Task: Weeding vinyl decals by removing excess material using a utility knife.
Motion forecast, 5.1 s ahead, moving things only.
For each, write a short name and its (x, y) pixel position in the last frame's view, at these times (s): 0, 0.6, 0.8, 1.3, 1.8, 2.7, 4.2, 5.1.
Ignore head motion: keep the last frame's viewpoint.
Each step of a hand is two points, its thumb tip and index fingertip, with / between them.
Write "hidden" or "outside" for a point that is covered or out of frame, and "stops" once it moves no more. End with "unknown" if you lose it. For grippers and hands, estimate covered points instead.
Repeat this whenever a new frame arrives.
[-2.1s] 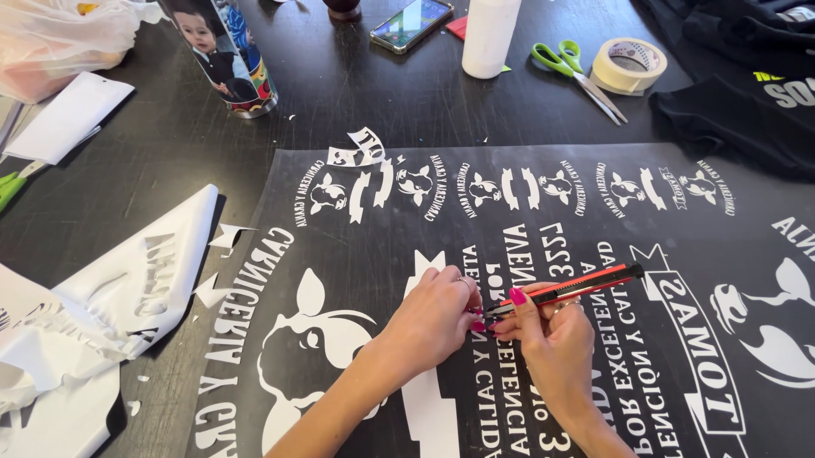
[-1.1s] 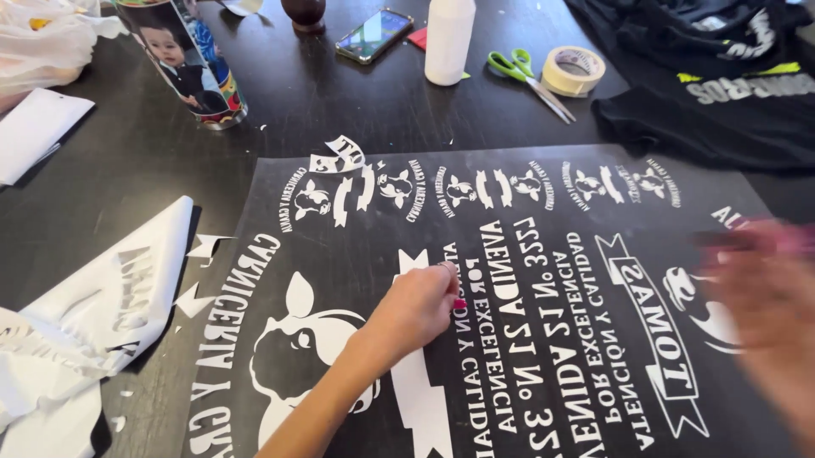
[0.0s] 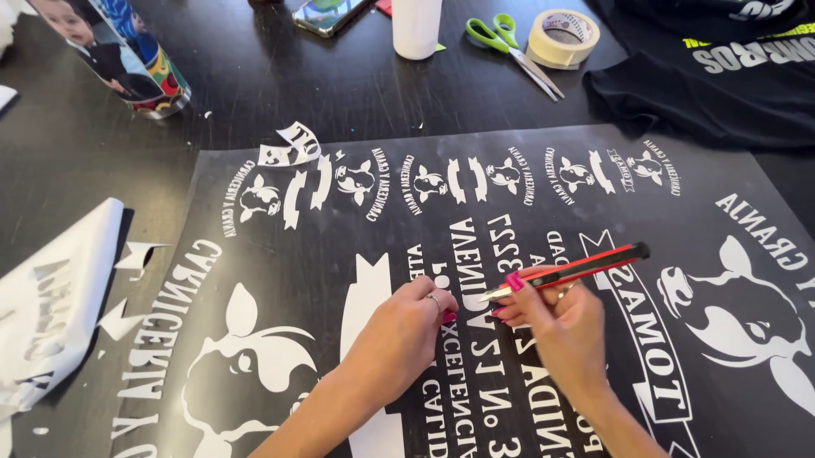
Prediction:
red and black utility knife: (567, 272) (576, 273) (574, 272) (576, 270) (625, 235) (515, 230) (504, 229) (505, 229)
left hand: (433, 316)/(451, 317) (438, 287)/(466, 294) (432, 292)/(462, 293) (432, 292)/(454, 294) (437, 293)/(453, 297) (439, 292)/(450, 292) stops
right hand: (517, 279)/(511, 285) (523, 282)/(516, 288) (519, 280)/(508, 295) (517, 279)/(516, 272) (643, 239)/(638, 234) (482, 267)/(481, 253) (475, 266)/(472, 260) (477, 268)/(474, 261)

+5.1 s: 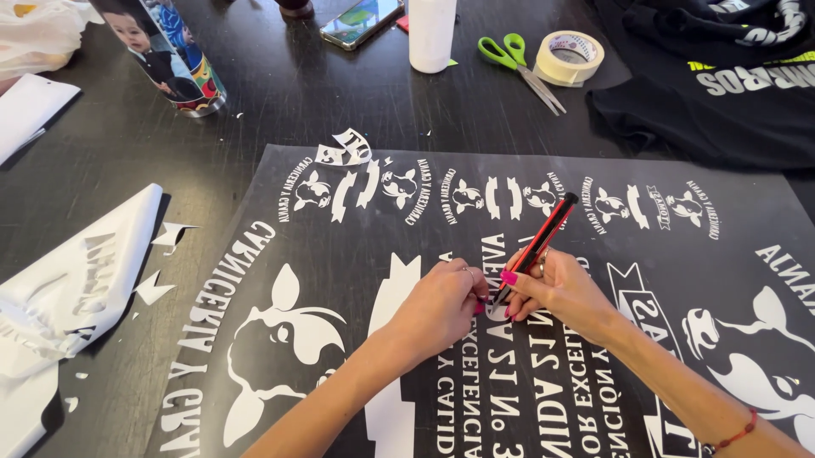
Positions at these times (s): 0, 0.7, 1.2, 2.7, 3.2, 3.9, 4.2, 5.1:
red and black utility knife: (535, 248) (559, 247) (564, 245) (584, 305) (585, 305) (584, 306) (612, 311) (624, 319)
left hand: (470, 301)/(477, 301) (480, 312)/(476, 308) (500, 309)/(493, 311) (426, 319)/(441, 315) (418, 320)/(444, 324) (479, 329)/(488, 333) (479, 324)/(486, 325) (439, 300)/(424, 294)
right hand: (504, 281)/(502, 274) (521, 268)/(520, 262) (527, 255)/(527, 252) (531, 316)/(534, 312) (531, 308)/(532, 312) (533, 316)/(523, 320) (555, 309)/(550, 311) (554, 313)/(556, 300)

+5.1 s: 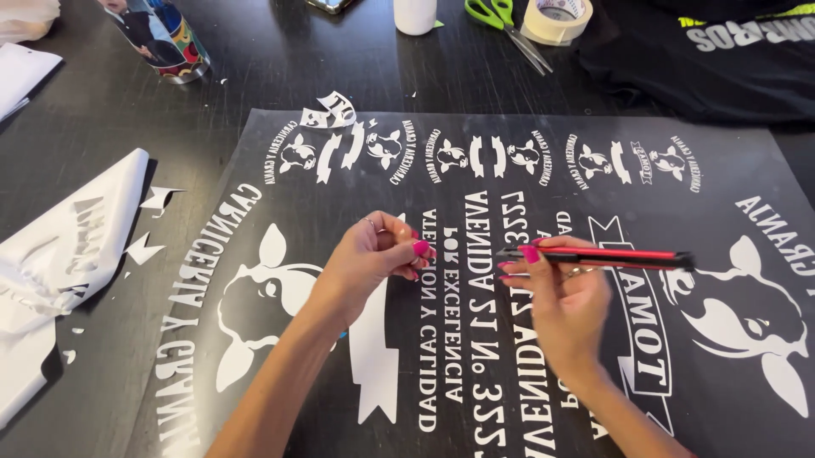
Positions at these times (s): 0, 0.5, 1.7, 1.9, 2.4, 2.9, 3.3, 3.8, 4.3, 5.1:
red and black utility knife: (596, 257) hidden (508, 193) (510, 193) (510, 192) (508, 192) (509, 193) (525, 202) (522, 212) (521, 211)
left hand: (419, 247)/(404, 241) (401, 245)/(412, 241) (399, 237)/(408, 238) (400, 237)/(408, 237) (421, 228)/(426, 226) (419, 227)/(426, 220) (429, 229)/(434, 228) (431, 236)/(437, 238) stops
right hand: (530, 255)/(532, 243) (769, 219)/(760, 206) (473, 210)/(475, 205) (472, 209)/(475, 206) (473, 211)/(475, 207) (472, 210)/(474, 206) (472, 208)/(473, 206) (473, 220)/(480, 215) (481, 226)/(485, 224) (477, 224)/(482, 226)

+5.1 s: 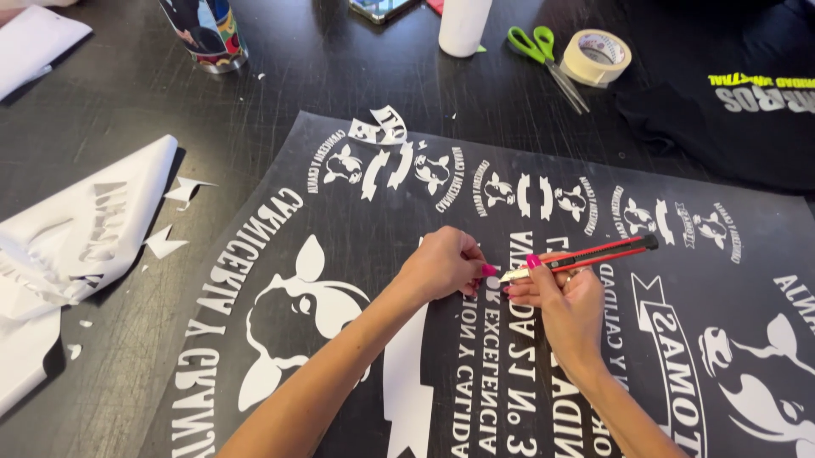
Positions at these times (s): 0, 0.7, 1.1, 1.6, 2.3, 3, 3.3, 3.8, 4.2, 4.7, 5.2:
red and black utility knife: (579, 258) (581, 260) (578, 261) (570, 260) (573, 267) (569, 265) (565, 266) (571, 265) (577, 266) (581, 268) (572, 268)
left hand: (479, 271)/(483, 270) (483, 263)/(482, 276) (487, 265)/(481, 276) (473, 275)/(487, 278) (467, 275)/(471, 268) (468, 275)/(473, 269) (471, 289)/(477, 283) (478, 289)/(487, 283) (482, 292)/(489, 292) (471, 297)/(468, 297) (457, 305)/(457, 299)
right hand: (532, 263)/(533, 265) (534, 266)/(533, 267) (532, 264)/(524, 267) (527, 261)/(522, 261) (527, 276)/(529, 271) (525, 276)/(523, 271) (522, 277)/(523, 273) (525, 278)/(524, 272) (532, 281)/(530, 275) (535, 274)/(536, 267) (524, 281)/(524, 274)

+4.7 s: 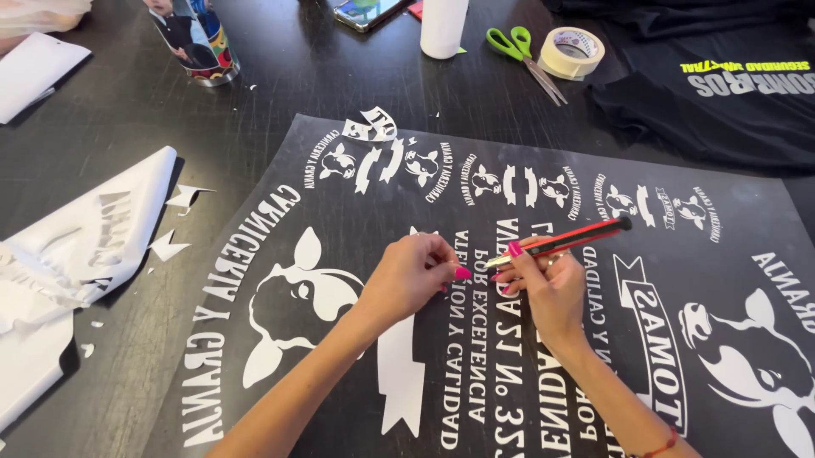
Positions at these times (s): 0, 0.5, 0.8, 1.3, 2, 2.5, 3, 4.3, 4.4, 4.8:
red and black utility knife: (558, 243) (550, 243) (548, 243) (543, 244) (568, 234) (528, 232) (523, 234) (508, 244) (502, 247) (517, 258)
left hand: (456, 273)/(453, 274) (443, 281)/(444, 277) (445, 272)/(455, 265) (435, 320)/(460, 298) (450, 279)/(458, 276) (444, 291)/(455, 287) (452, 298)/(461, 293) (406, 261)/(411, 264) (404, 262)/(409, 264) (392, 254)/(411, 265)
right hand: (516, 251)/(517, 245) (507, 258)/(507, 253) (507, 257)/(506, 253) (498, 259)/(497, 269) (528, 231)/(527, 230) (499, 244)/(511, 234) (495, 247)/(509, 236) (469, 270)/(486, 251) (465, 270)/(480, 252) (475, 265)/(486, 260)

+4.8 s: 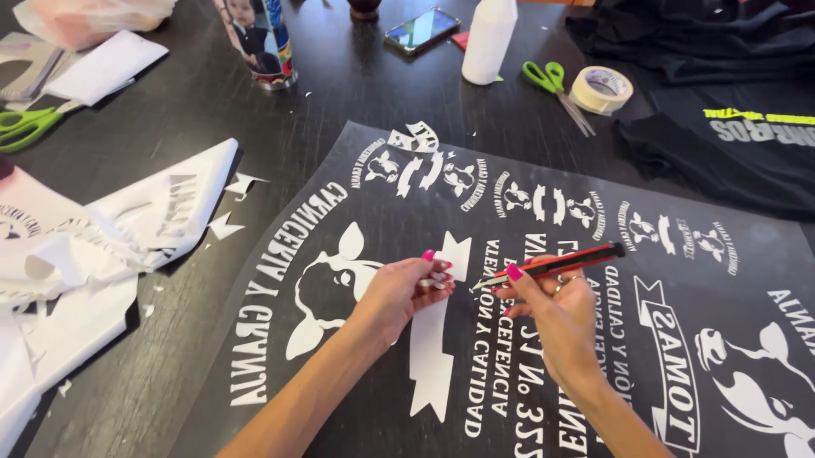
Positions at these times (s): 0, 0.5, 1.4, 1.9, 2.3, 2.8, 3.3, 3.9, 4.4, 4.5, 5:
red and black utility knife: (551, 267) (353, 256) (37, 348) (576, 359) (659, 417) (743, 447) (677, 364) (676, 360) (670, 359) stops
left hand: (433, 256)/(449, 267) (262, 290)/(266, 296) (35, 355)/(12, 339) (429, 378)/(441, 356) (488, 409)/(510, 409) outside outside (535, 395)/(556, 366) (531, 393)/(554, 367) stops
right hand: (512, 271)/(521, 268) (291, 283)/(318, 261) outside (521, 337)/(522, 318) (617, 416)/(617, 403) (684, 428)/(688, 416) (621, 361)/(631, 356) (621, 353)/(629, 353) (618, 353)/(621, 354) stops

